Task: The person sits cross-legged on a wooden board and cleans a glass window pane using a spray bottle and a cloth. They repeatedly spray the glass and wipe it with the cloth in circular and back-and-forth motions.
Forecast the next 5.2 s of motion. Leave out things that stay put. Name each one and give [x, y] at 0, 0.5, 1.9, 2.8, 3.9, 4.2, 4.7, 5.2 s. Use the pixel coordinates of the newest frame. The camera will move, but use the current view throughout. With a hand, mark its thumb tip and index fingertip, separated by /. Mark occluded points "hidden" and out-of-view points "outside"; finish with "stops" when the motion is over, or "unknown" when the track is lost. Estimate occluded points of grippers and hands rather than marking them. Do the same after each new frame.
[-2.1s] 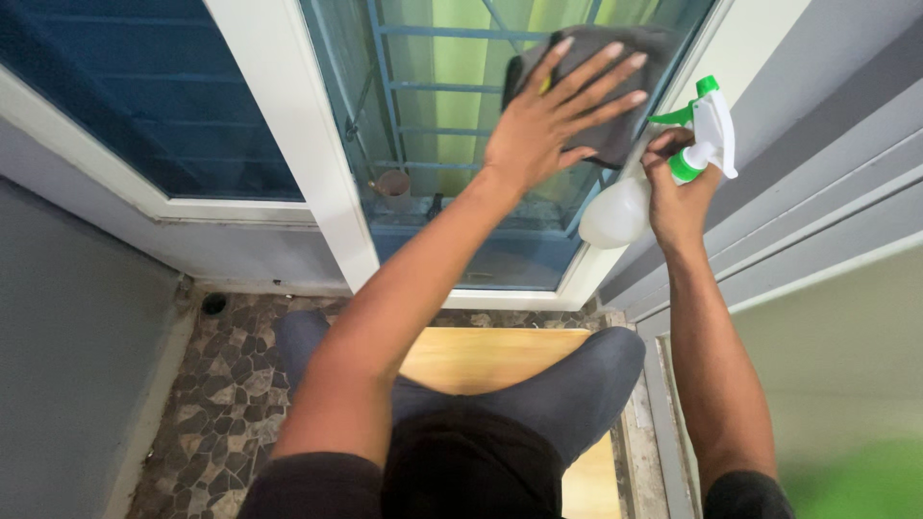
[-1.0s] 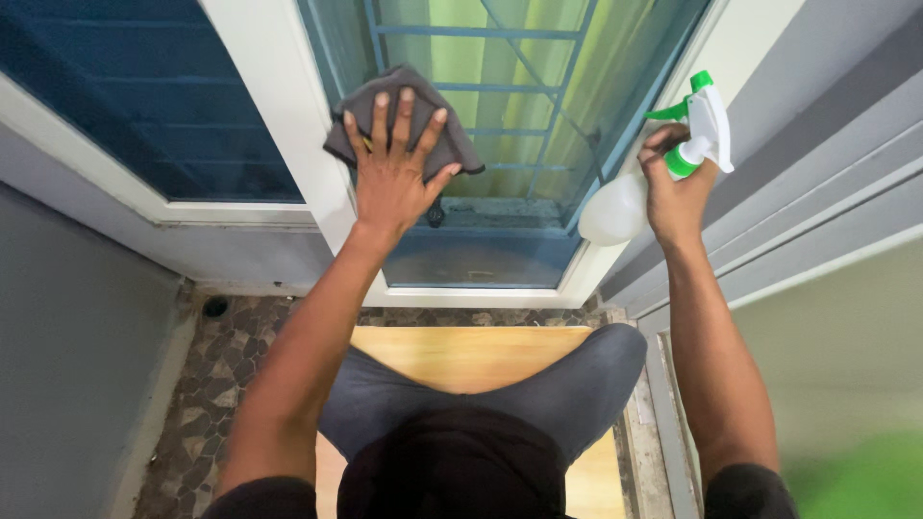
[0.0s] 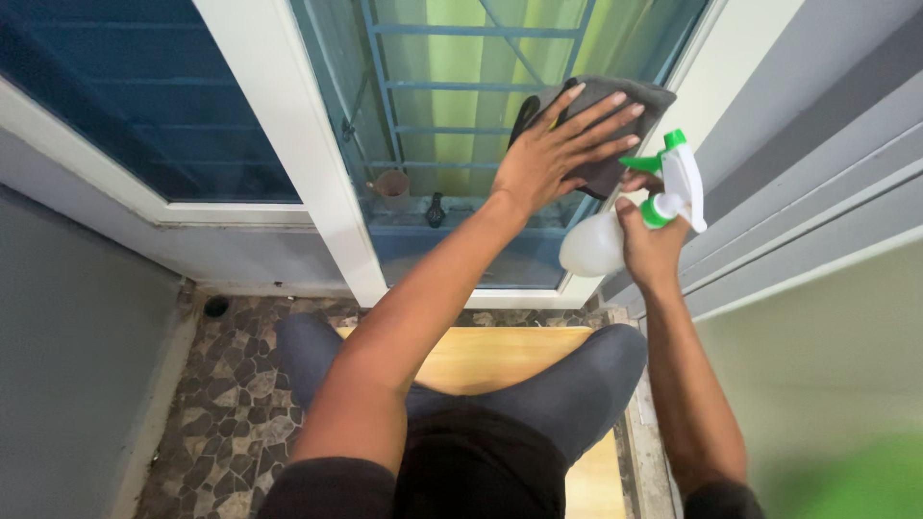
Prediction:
dark gray cleaning cloth: [597, 133] [512, 137] [550, 163] [485, 186] [412, 218] [415, 211] [393, 117] [388, 106]
white spray bottle with green trigger: [632, 221] [610, 249] [613, 254] [609, 260] [523, 274] [507, 276] [501, 230] [508, 229]
left hand: [581, 186]/[643, 134] [532, 187]/[565, 135] [549, 207]/[594, 163] [496, 223]/[528, 184] [459, 234]/[427, 201] [463, 223]/[418, 190] [458, 123]/[389, 78] [454, 121]/[390, 71]
right hand: [620, 200]/[630, 186] [598, 227]/[604, 206] [604, 236]/[635, 176] [603, 227]/[623, 188] [514, 241]/[542, 204] [494, 244]/[519, 205] [487, 199]/[509, 157] [493, 199]/[512, 159]

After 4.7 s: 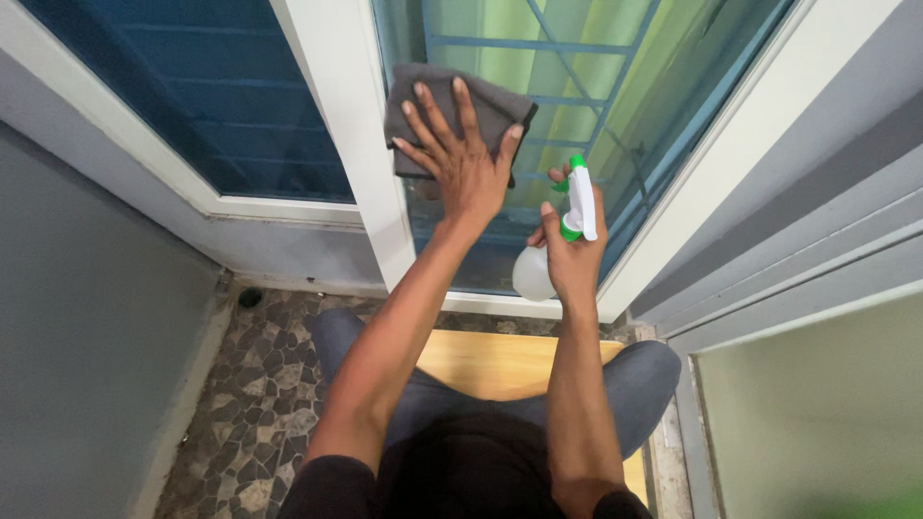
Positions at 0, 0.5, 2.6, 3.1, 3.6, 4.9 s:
dark gray cleaning cloth: [456, 124] [454, 113] [455, 28] [465, 122] [468, 190] [544, 30]
white spray bottle with green trigger: [557, 241] [562, 240] [562, 256] [557, 263] [559, 270] [571, 272]
left hand: [518, 132]/[457, 86] [515, 130]/[461, 79] [530, 30]/outside [517, 164]/[502, 105] [504, 223]/[509, 183] [568, 68]/outside
right hand: [545, 210]/[571, 169] [549, 209]/[572, 171] [547, 229]/[574, 190] [544, 234]/[567, 195] [551, 239]/[575, 204] [562, 239]/[587, 205]

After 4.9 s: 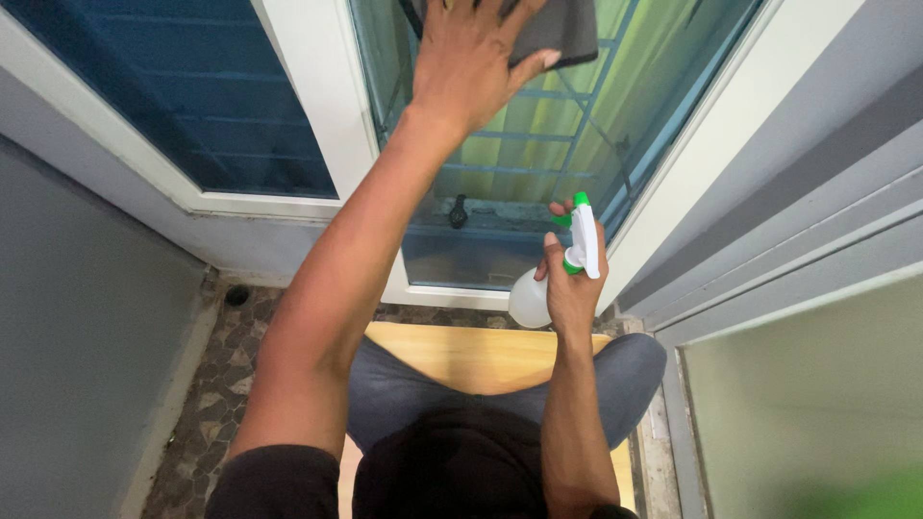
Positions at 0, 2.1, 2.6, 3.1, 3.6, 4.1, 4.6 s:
dark gray cleaning cloth: [526, 22] hidden [556, 61] [537, 175] [559, 127] [585, 90] [620, 40]

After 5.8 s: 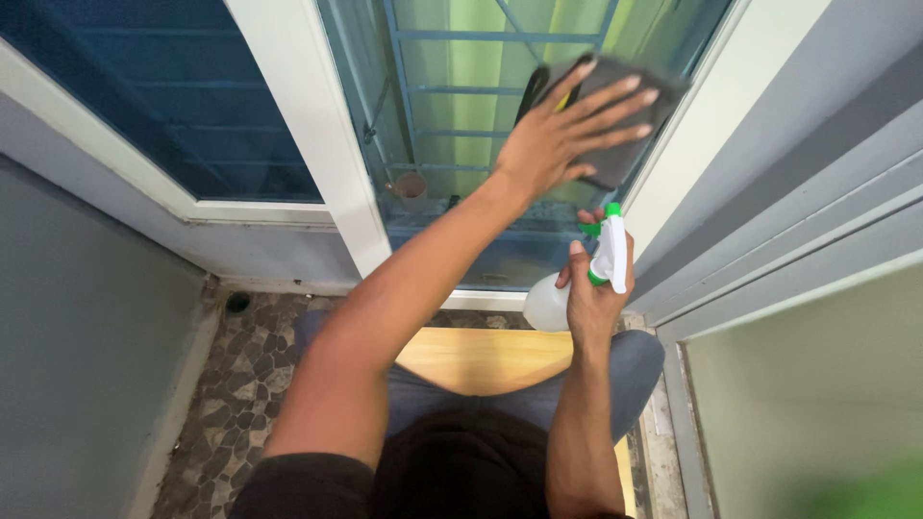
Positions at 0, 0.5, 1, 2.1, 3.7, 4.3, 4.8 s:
dark gray cleaning cloth: [606, 118] [639, 83] [676, 43] [577, 204] [596, 32] [555, 62] [559, 61]
white spray bottle with green trigger: [580, 277] [585, 280] [581, 276] [579, 283] [574, 249] [610, 227] [666, 203]
right hand: [575, 245]/[602, 214] [583, 248]/[609, 215] [578, 244]/[604, 213] [576, 251]/[600, 222] [568, 220]/[599, 180] [611, 196]/[632, 163] [670, 167]/[668, 151]

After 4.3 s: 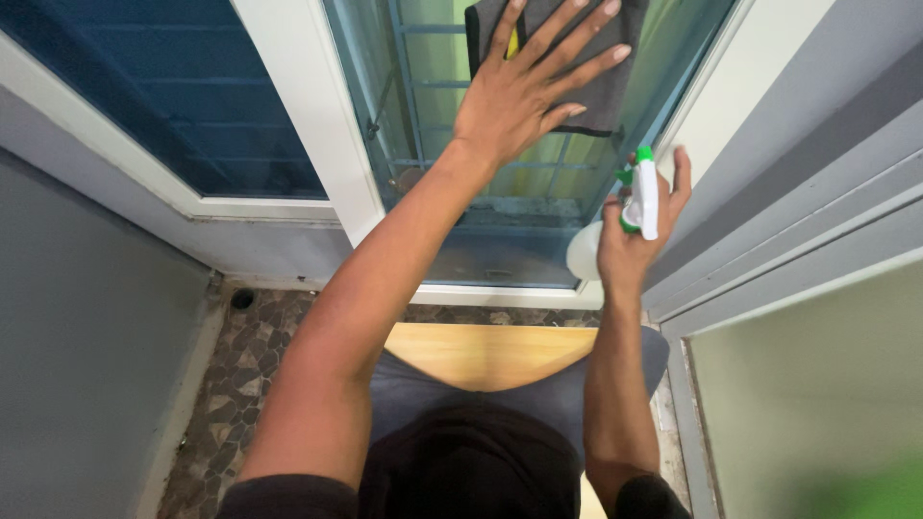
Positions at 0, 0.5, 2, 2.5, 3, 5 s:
white spray bottle with green trigger: [614, 225] [671, 200] stops
right hand: [616, 194]/[637, 160] [676, 164]/[674, 148] [677, 131]/[775, 97] [672, 136]/[738, 108] [672, 134]/[737, 105] [680, 133]/[737, 104]

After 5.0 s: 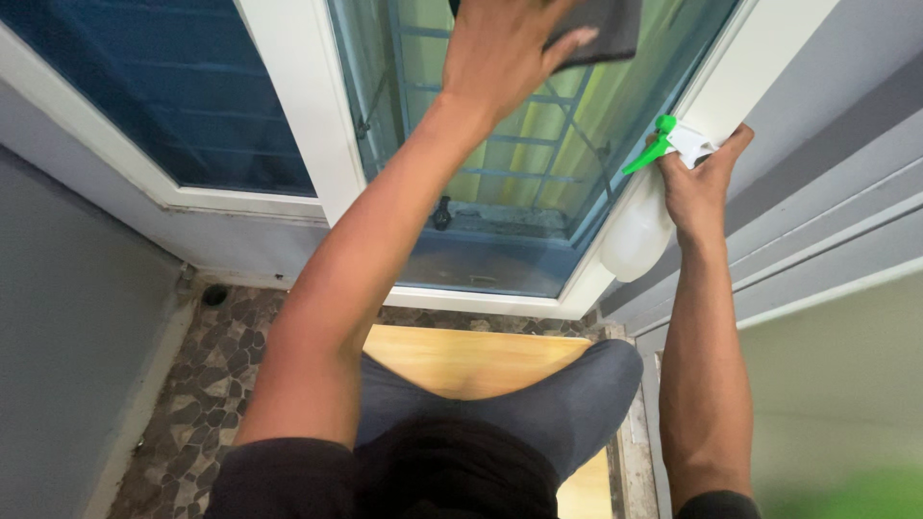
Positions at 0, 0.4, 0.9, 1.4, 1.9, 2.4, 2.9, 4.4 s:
dark gray cleaning cloth: hidden [509, 98] [479, 198] [486, 165] [488, 27] [471, 36] [437, 135] [429, 21]

